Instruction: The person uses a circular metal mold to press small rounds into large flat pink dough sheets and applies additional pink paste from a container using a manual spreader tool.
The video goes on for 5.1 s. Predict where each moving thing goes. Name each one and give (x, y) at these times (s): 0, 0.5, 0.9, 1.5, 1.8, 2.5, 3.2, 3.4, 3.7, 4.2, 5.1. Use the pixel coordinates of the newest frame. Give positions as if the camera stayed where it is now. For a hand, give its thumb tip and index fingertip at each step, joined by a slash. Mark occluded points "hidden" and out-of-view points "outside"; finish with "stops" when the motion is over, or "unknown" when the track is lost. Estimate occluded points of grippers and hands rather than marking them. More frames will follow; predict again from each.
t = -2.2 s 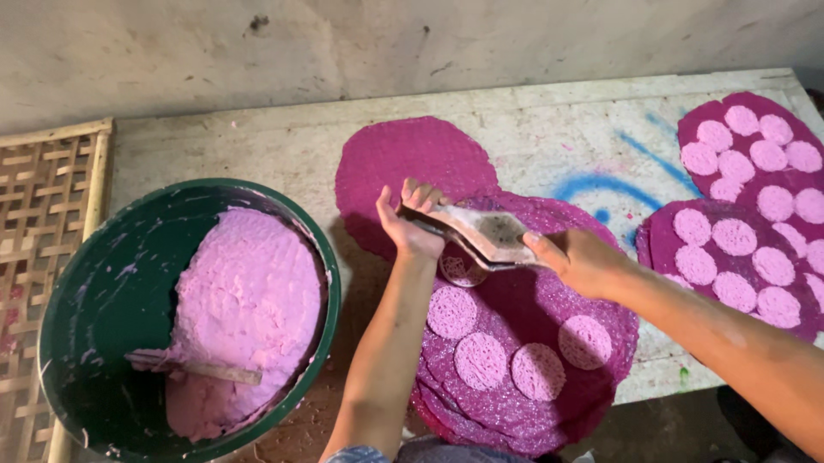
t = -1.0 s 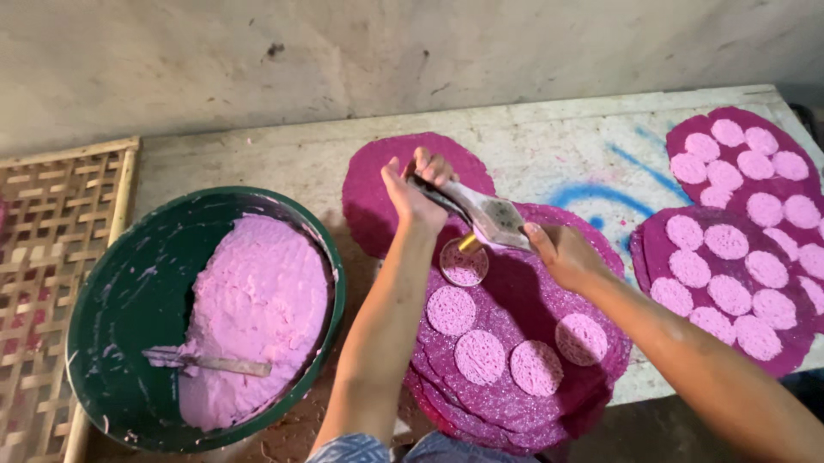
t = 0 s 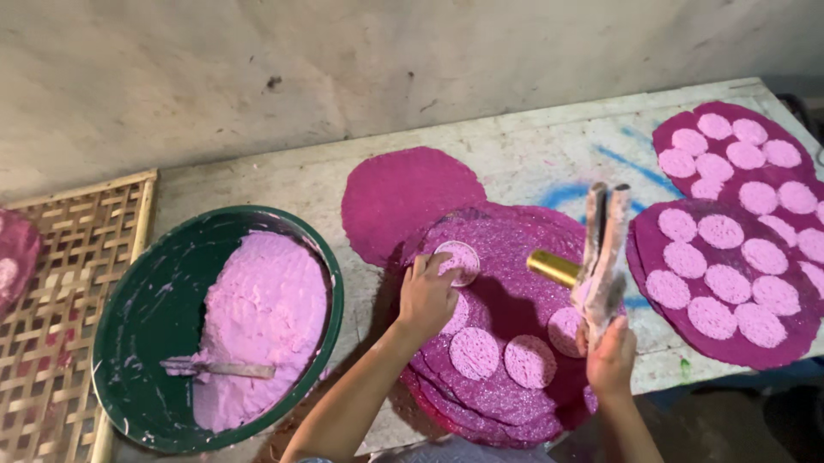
wooden dough press with brass nozzle: (595, 270) (634, 284) (651, 281) (380, 454) outside (24, 360) (31, 371) (27, 368) outside (102, 360) (48, 368)
circular ring mold: (455, 264) (455, 264) (492, 272) (480, 278) stops
paste-covered spatula: (221, 369) (221, 369) (221, 369) (221, 369) (221, 369) (221, 369) (168, 350) (181, 357) (132, 400) (120, 365) (29, 376)
left hand: (453, 290)/(462, 267) (469, 287)/(439, 237) (507, 305)/(479, 238) (377, 454)/(386, 427) outside (54, 403)/(56, 389) (59, 375)/(24, 361) (54, 372)/(17, 358) (22, 376)/outside (130, 383)/(116, 348) (63, 385)/(64, 342)
right hand: (627, 317)/(584, 324) (656, 337)/(606, 342) (665, 342)/(613, 344) outside/(427, 404) outside/(346, 459) (146, 353)/(133, 320) (170, 344)/(150, 349) (192, 351)/(197, 354) (144, 397)/(142, 389) (137, 372)/(144, 360) (101, 357)/(84, 344)

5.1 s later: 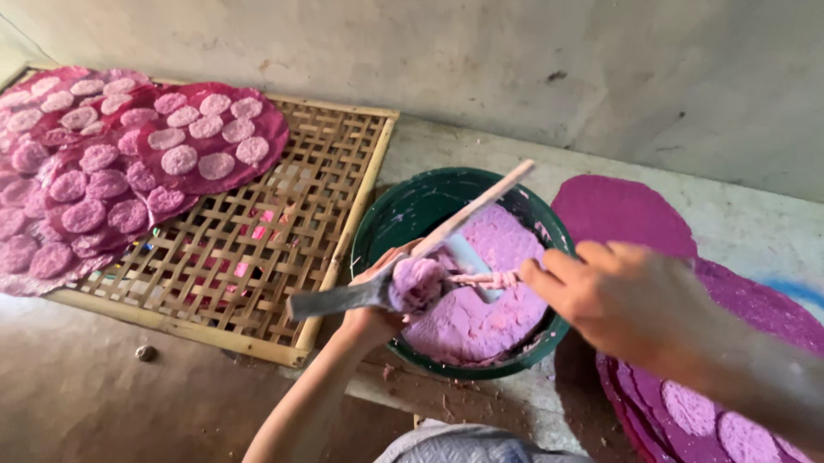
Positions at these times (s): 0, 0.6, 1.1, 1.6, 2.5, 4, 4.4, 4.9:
wooden dough press with brass nozzle: (412, 268) (425, 263) (392, 238) (402, 227) (654, 355) outside outside (792, 359)
paste-covered spatula: (479, 279) (460, 279) (439, 243) (453, 259) (445, 317) stops
left hand: (426, 288)/(423, 251) (433, 298)/(424, 237) (408, 248)/(382, 215) (420, 254)/(400, 216) (586, 379)/(601, 351) (788, 319)/outside (758, 281)/(779, 275) (692, 256)/(710, 261)
right hand: (571, 294)/(538, 274) (522, 298)/(504, 278) (493, 278)/(482, 250) (481, 284)/(475, 261) (789, 366)/(782, 277) outside outside outside/(810, 430)

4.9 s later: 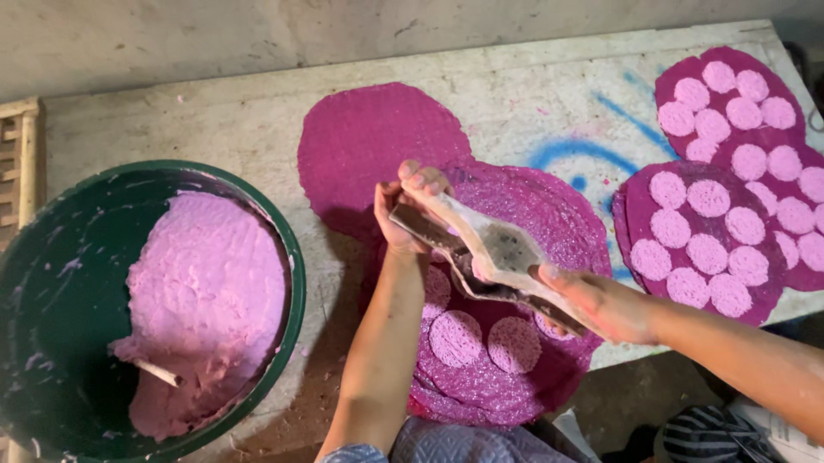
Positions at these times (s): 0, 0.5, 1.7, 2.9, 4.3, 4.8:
wooden dough press with brass nozzle: (496, 257) (501, 231) (531, 242) (713, 304) (547, 229) (559, 230)
circular ring mold: (471, 273) (471, 273) (471, 273) (547, 259) (541, 267) (541, 267)
left hand: (386, 181)/(402, 181) (410, 153)/(428, 159) (460, 181)/(473, 169) (541, 304)/(541, 288) (459, 153)/(478, 166) (479, 159)/(498, 169)
right hand: (546, 269)/(536, 310) (554, 256)/(563, 292) (590, 295)/(554, 284) (766, 397)/(679, 331) (591, 248)/(584, 265) (609, 247)/(605, 270)

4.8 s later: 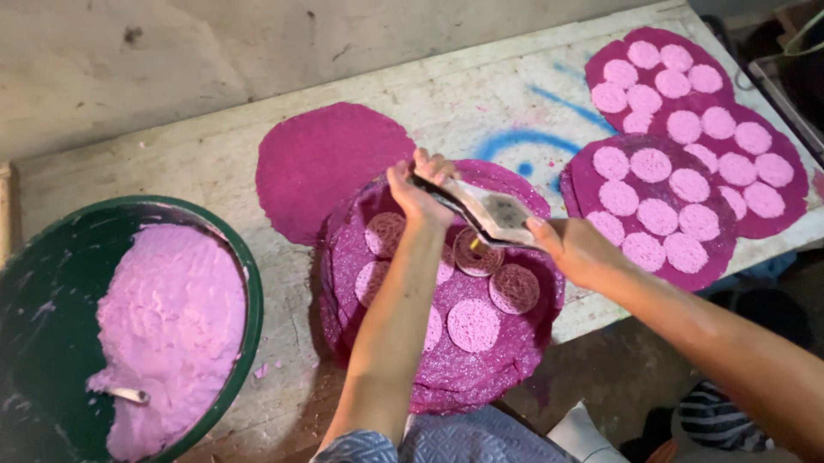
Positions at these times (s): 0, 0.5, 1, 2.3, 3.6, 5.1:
wooden dough press with brass nozzle: (489, 216) (494, 210) (534, 185) (590, 253) outside outside
circular ring mold: (479, 252) (479, 252) (482, 248) (454, 221) (392, 233) (392, 233)
left hand: (405, 162)/(421, 168) (406, 154)/(440, 158) (453, 250)/(458, 231) (486, 258)/(474, 164) outside outside
right hand: (534, 224)/(543, 248) (540, 222)/(552, 252) (577, 222)/(551, 245) (595, 320)/(569, 313) (119, 383)/(63, 366) (53, 432)/outside

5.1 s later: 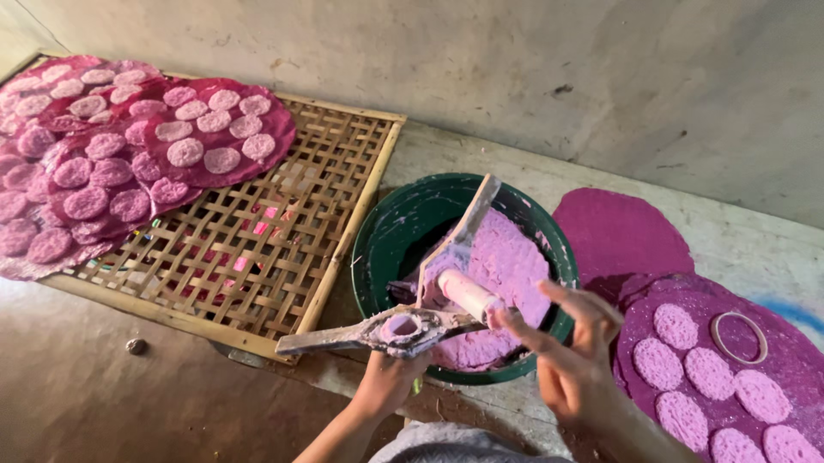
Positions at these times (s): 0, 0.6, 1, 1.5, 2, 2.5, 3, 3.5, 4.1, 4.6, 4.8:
wooden dough press with brass nozzle: (425, 309) (364, 255) (363, 249) (362, 244) (399, 276) (404, 268) (422, 291) (418, 290) (423, 279) (401, 259) (395, 267)
paste-covered spatula: (402, 291) (441, 306) (423, 262) (417, 287) (472, 287) (448, 296) (448, 303) (444, 308) (440, 300) (430, 277) (427, 290)
left hand: (430, 350)/(431, 327) (385, 278)/(376, 258) (385, 270)/(363, 242) (387, 261)/(366, 236) (412, 300)/(402, 246) (377, 264)/(399, 258) (432, 307)/(431, 296) (428, 304)/(432, 269) (431, 278)/(432, 253) (423, 278)/(407, 228) (405, 270)/(396, 231)
right hand: (552, 337)/(510, 317) (468, 322)/(464, 302) (447, 261)/(447, 257) (451, 286)/(449, 285) (522, 294)/(500, 286) (514, 318)/(496, 303) (468, 313)/(464, 302) (457, 315)/(457, 301) (452, 294)/(448, 281) (467, 282)/(459, 277) (452, 300)/(447, 287)

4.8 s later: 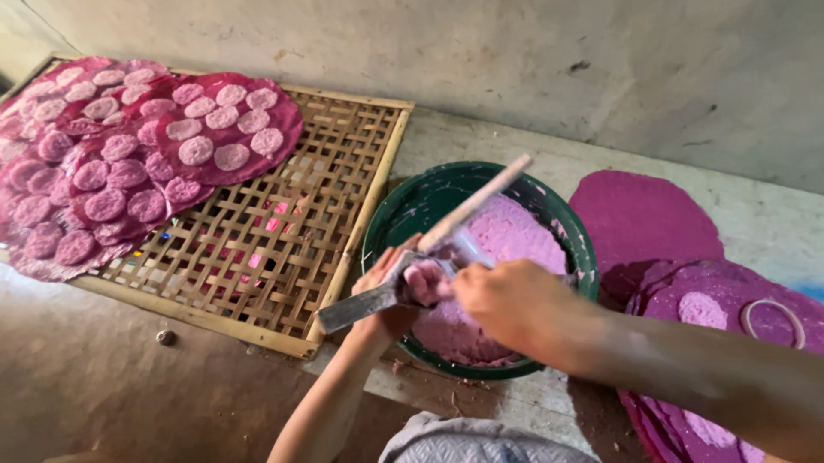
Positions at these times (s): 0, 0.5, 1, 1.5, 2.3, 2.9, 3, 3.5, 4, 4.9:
wooden dough press with brass nozzle: (415, 264) (398, 218) (396, 206) (611, 294) outside outside outside outside outside outside
circular ring mold: (772, 327) (772, 327) (772, 327) (772, 327) (772, 327) (772, 327) (772, 327) (772, 327) (725, 424) outside
paste-covered spatula: (448, 286) (443, 291) (452, 301) (431, 328) stops
magenta sheet with pressed pink rounds: (727, 360) (727, 360) (727, 360) (727, 360) (727, 360) (701, 412) (710, 405) (780, 427) outside outside
left hand: (426, 266)/(415, 226) (406, 237)/(377, 195) (402, 231)/(379, 201) (557, 361)/(573, 340) outside (656, 296)/(662, 293) (632, 303)/(637, 293) (639, 393)/(627, 359) (723, 405)/(715, 379) (811, 347)/outside
right hand: (475, 298)/(469, 285) (486, 323)/(476, 303) (498, 334)/(488, 314) (718, 276)/(673, 202) outside outside outside outside outside outside

